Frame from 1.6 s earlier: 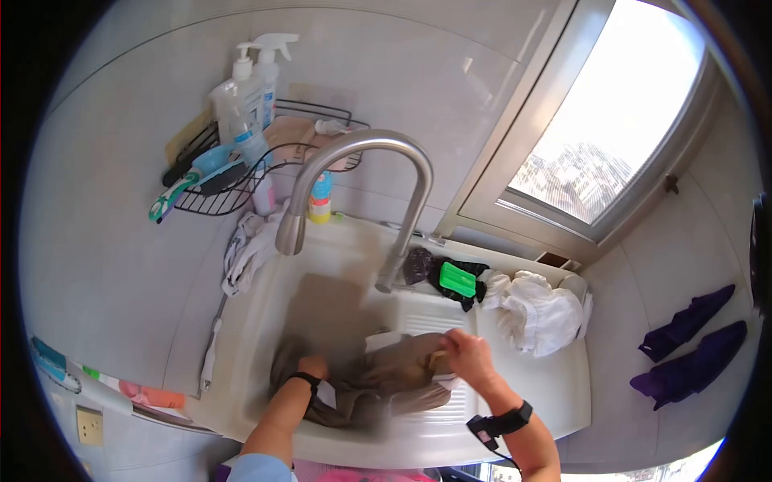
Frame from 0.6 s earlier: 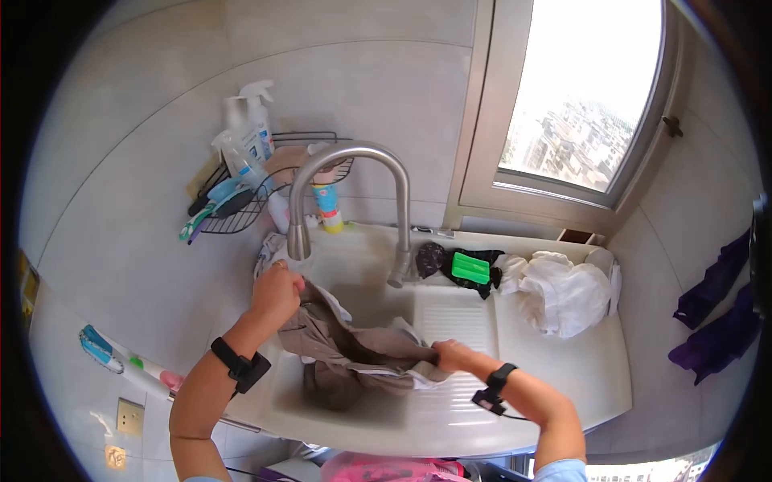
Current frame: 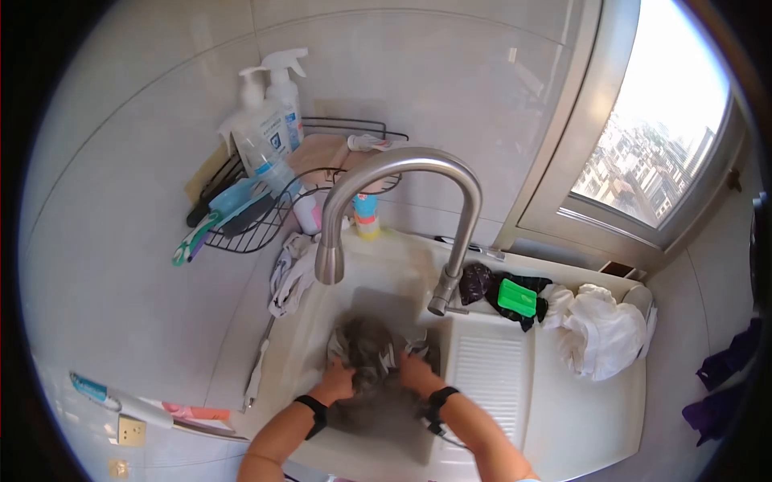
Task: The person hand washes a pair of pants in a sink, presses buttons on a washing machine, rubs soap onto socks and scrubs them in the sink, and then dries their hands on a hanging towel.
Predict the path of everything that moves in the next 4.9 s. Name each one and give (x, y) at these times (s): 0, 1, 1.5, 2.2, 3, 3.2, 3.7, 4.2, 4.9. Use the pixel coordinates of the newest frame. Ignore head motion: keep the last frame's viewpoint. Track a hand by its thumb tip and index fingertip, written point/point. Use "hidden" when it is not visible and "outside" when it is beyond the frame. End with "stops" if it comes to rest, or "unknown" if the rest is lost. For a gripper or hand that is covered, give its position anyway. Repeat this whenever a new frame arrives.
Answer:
brown pants with white pockets: (374, 368) (356, 356) (371, 350) (361, 380) (363, 373) (395, 382) (401, 413) (406, 390) (455, 403)
left hand: (350, 382)/(350, 372) (344, 362)/(329, 344) (365, 372)/(364, 344) (363, 343)/(354, 335) (293, 346)/(278, 324) (349, 383)/(339, 371) (377, 380)/(388, 376) (385, 420)/(396, 400) (440, 394)/(447, 398)
right hand: (403, 368)/(405, 354) (357, 387)/(357, 354) (374, 374)/(381, 349) (362, 388)/(363, 346) (448, 359)/(441, 356) (447, 359)/(441, 351) (447, 437)/(431, 420) (416, 384)/(405, 367) (456, 420)/(464, 386)

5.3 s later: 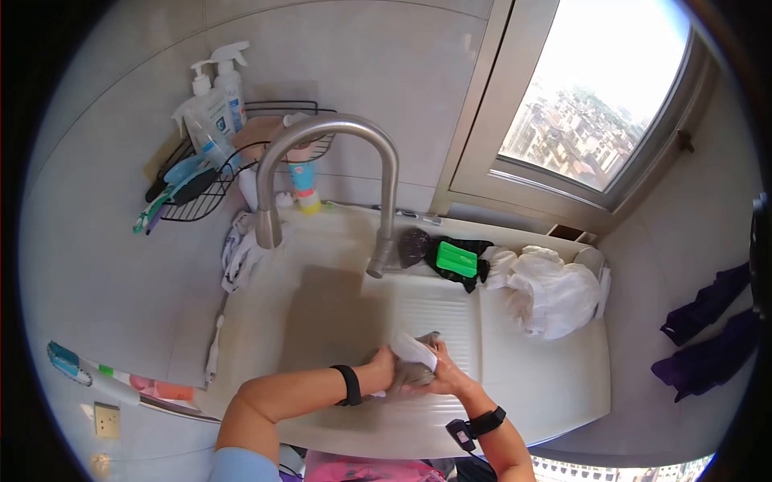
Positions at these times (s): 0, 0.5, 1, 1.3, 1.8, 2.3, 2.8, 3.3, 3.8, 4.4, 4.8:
brown pants with white pockets: (408, 365) (417, 357) (415, 336) (413, 334) (413, 377) (412, 364) (359, 333) (268, 318) (330, 358) (505, 413) (503, 468)
left hand: (398, 348)/(413, 350) (403, 357)/(387, 338) (408, 343)/(406, 325) (403, 329)/(397, 306) (403, 397)/(405, 390) (399, 372)/(408, 350) (353, 328)/(376, 341) (268, 311)/(290, 305) (330, 340)/(347, 327) (479, 434)/(495, 413) (467, 412)/(498, 382)
right hand: (410, 382)/(409, 350) (428, 361)/(429, 346) (420, 323)/(423, 327) (420, 307)/(432, 299) (418, 392)/(424, 377) (420, 354)/(426, 345) (358, 339)/(378, 330) (345, 371)/(353, 345) (340, 391)/(355, 341) (501, 439)/(507, 404) (499, 477)/(494, 472)

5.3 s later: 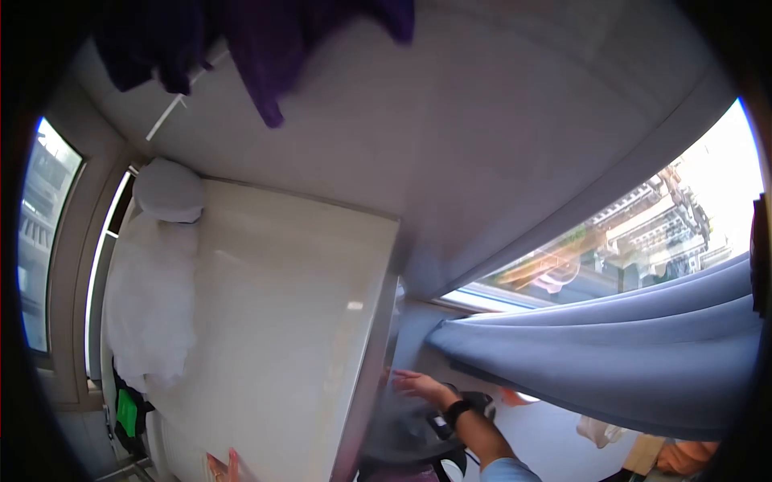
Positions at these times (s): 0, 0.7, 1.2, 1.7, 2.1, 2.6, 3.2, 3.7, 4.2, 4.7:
washing machine door: (416, 434) (393, 440) (385, 438) (378, 435) stops
left hand: outside/(229, 452) outside outside outside outside outside/(320, 470) outside/(322, 465) stops
right hand: (402, 381)/(395, 374) (401, 408)/(389, 395) (403, 399)/(398, 390) (404, 409)/(400, 392) (386, 426)/(382, 405) (393, 430)/(392, 407) (391, 415)/(388, 398) (391, 407)/(385, 393) (391, 406)/(384, 391) (394, 434)/(388, 414)

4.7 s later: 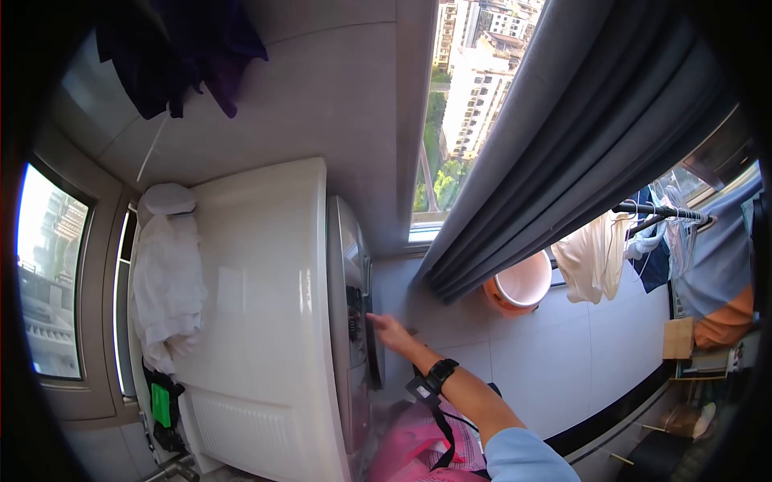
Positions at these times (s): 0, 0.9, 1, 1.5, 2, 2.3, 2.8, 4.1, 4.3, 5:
grey sock: hidden hidden hidden hidden hidden hidden hidden outside outside (223, 479)
grey sock: hidden hidden hidden hidden hidden hidden hidden outside outside (250, 468)
left hand: (339, 381)/(329, 367) (341, 383)/(331, 368) (340, 383)/(330, 368) (345, 383)/(335, 367) (326, 409)/(317, 394) (300, 476)/(295, 469) outside outside outside outside
right hand: (380, 331)/(369, 314) (374, 316)/(366, 301) (376, 320)/(368, 305) (375, 326)/(363, 310) (374, 325)/(365, 307) (372, 322)/(359, 306) (367, 325)/(355, 307) outside outside (219, 479)/(215, 473)

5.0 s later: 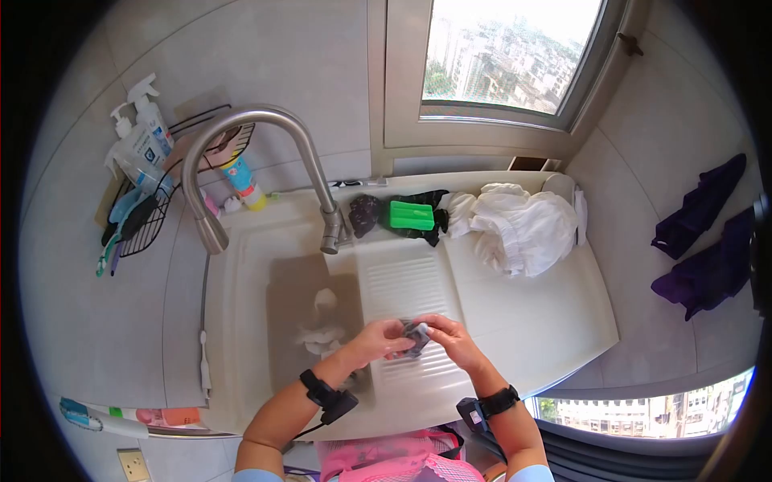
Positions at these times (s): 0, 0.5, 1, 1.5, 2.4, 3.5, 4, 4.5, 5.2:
grey sock: (416, 331) (407, 311) (395, 320) (383, 319) (367, 324) (376, 283) (399, 296) stops
grey sock: (413, 347) (400, 344) (400, 344) (400, 344) (400, 344) (400, 344) (402, 329) (398, 330) (385, 337)
left hand: (413, 341)/(409, 340) (386, 326)/(377, 330) (379, 331)/(374, 333) (363, 327)/(356, 315) (349, 315)/(345, 303) (340, 297)/(337, 292) (394, 341)/(392, 333) (381, 327)/(385, 322) (373, 342)/(372, 328)
right hand: (423, 332)/(418, 321) (427, 306)/(421, 303) (410, 314)/(403, 309) (388, 317)/(392, 314) (368, 323)/(367, 321) (432, 284)/(433, 281) (408, 333)/(408, 329) (404, 339)/(403, 331) (381, 333)/(385, 327)

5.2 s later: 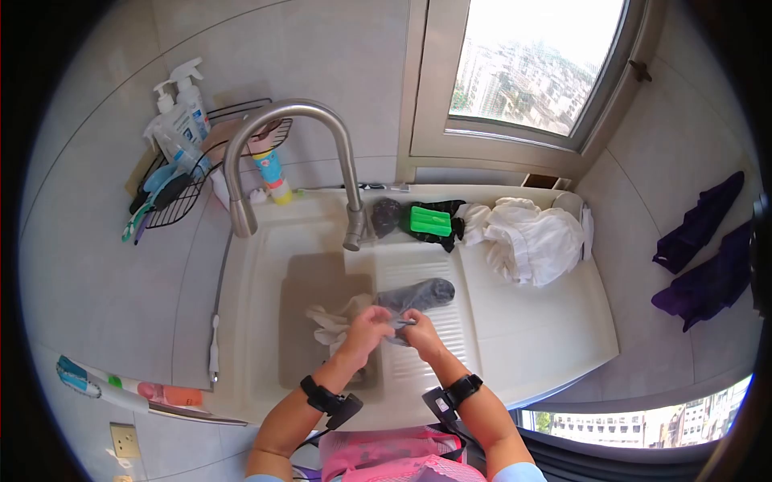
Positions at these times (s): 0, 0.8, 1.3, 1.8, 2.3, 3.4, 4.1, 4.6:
grey sock: (401, 329) (386, 327) (412, 329) (395, 311) (413, 316) (410, 315) (409, 323) (420, 317)
green soap bar: (429, 221) (429, 221) (429, 221) (429, 221) (429, 221) (429, 221) (415, 259) (432, 233)
left hand: (390, 332)/(390, 319) (371, 328)/(371, 314) (377, 312)/(412, 322) (348, 306)/(360, 306) (374, 335)/(368, 326) (308, 307)/(313, 305) (373, 303)/(375, 296) (385, 325)/(378, 309)
right hand: (396, 326)/(400, 321) (389, 330)/(386, 324) (404, 321)/(397, 322) (435, 304)/(437, 310) (466, 306)/(457, 304) (444, 278)/(444, 259) (411, 268)/(419, 238) (432, 246)/(433, 216)

